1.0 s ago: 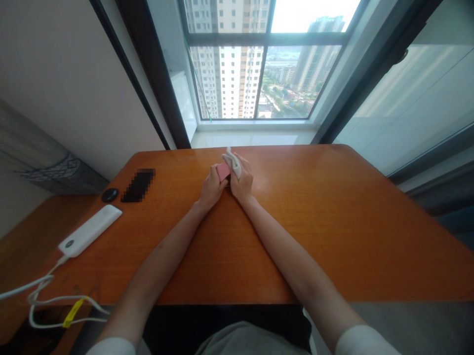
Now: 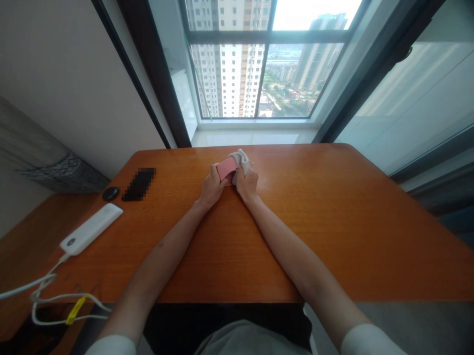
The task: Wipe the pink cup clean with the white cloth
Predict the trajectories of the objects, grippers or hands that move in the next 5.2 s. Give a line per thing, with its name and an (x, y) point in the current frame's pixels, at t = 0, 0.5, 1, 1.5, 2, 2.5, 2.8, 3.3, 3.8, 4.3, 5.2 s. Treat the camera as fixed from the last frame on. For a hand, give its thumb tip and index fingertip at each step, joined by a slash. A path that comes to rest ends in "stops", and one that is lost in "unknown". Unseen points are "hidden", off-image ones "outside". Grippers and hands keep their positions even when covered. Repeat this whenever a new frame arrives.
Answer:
white cloth: (241, 161) (240, 161) (238, 163) (237, 163) (234, 164) (228, 164) (235, 160) (241, 166) (239, 162) (234, 162) (227, 165)
right hand: (238, 165)/(238, 152) (236, 165)/(236, 153) (235, 167)/(234, 154) (234, 167)/(232, 154) (231, 170)/(229, 154) (224, 172)/(221, 155) (234, 165)/(233, 154) (245, 162)/(237, 167) (237, 167)/(237, 152) (233, 168)/(230, 154) (219, 178)/(218, 159)

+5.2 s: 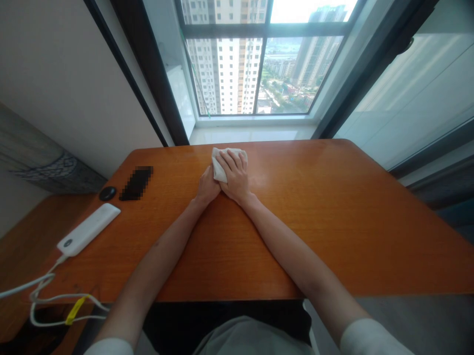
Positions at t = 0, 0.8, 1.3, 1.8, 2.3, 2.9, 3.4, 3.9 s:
white cloth: (225, 163) (221, 159) (226, 149) (243, 153) (260, 156) (223, 155) (222, 160) (219, 161)
left hand: (222, 174)/(221, 166) (226, 174)/(222, 170) (232, 177)/(222, 164) (229, 180)/(222, 167) (229, 181)/(221, 167) (227, 179)/(220, 164) (225, 171)/(220, 167) (220, 169)/(217, 162)
right hand: (217, 175)/(216, 156) (215, 164)/(220, 151) (223, 149)/(224, 153) unknown

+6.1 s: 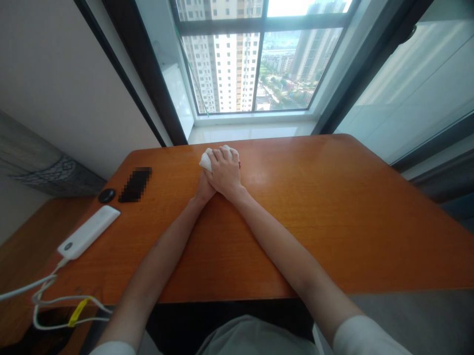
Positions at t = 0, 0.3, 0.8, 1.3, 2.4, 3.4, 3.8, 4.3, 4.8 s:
white cloth: (217, 158) (220, 152) (237, 158) (230, 138) (238, 159) (218, 159) (227, 151) (238, 159) (212, 150)
right hand: (206, 167)/(207, 152) (218, 152)/(216, 151) (237, 150)/(232, 157) (226, 145)/(226, 129) (237, 152)/(230, 156) (207, 171)/(206, 154) (226, 151)/(221, 148) (240, 151)/(233, 156) (212, 159)/(210, 140)

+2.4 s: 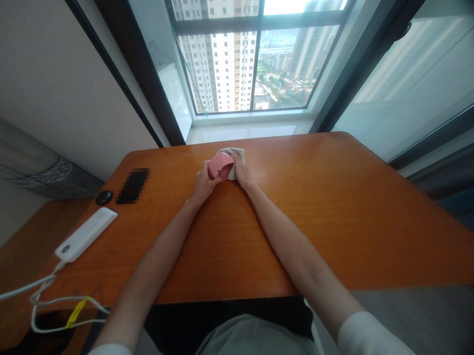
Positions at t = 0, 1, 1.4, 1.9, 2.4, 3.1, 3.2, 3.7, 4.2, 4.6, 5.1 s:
white cloth: (235, 159) (215, 160) (224, 150) (235, 158) (208, 150) (225, 150) (233, 154) (235, 146) (215, 161) (218, 153) (236, 159)
right hand: (234, 151)/(227, 156) (204, 171)/(203, 154) (223, 151)/(217, 148) (236, 150)/(230, 156) (209, 159)/(206, 140) (224, 151)/(220, 149) (233, 151)/(227, 154) (235, 145)/(230, 140) (201, 172)/(202, 154) (215, 155)/(215, 151) (236, 151)/(229, 155)

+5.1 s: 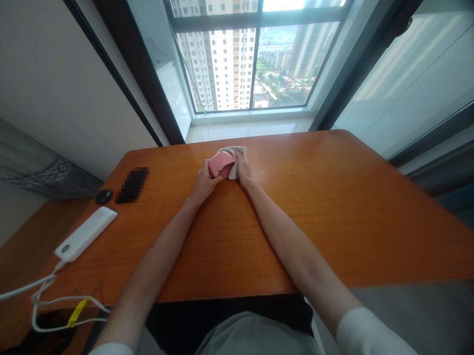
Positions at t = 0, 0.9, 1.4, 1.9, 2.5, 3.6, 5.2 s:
white cloth: (236, 158) (215, 160) (235, 158) (224, 141) (216, 157) (218, 161) (218, 160)
right hand: (236, 149)/(229, 154) (204, 167)/(203, 154) (237, 150)/(230, 154) (219, 148)/(216, 135) (212, 159)/(211, 153) (205, 173)/(203, 155) (205, 173)/(203, 156)

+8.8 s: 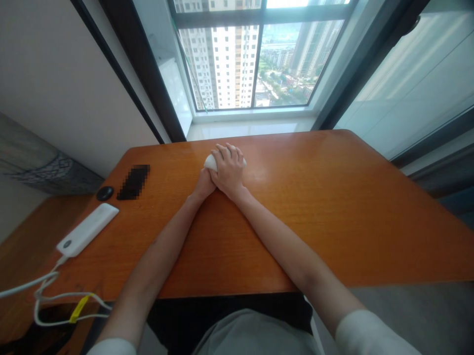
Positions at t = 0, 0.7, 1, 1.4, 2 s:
white cloth: (218, 161) (233, 152) (238, 156) (231, 134) (218, 157)
right hand: (214, 161)/(213, 145) (232, 152)/(223, 147) (240, 150)/(233, 153) (223, 149)/(223, 127) (211, 162)/(208, 152)

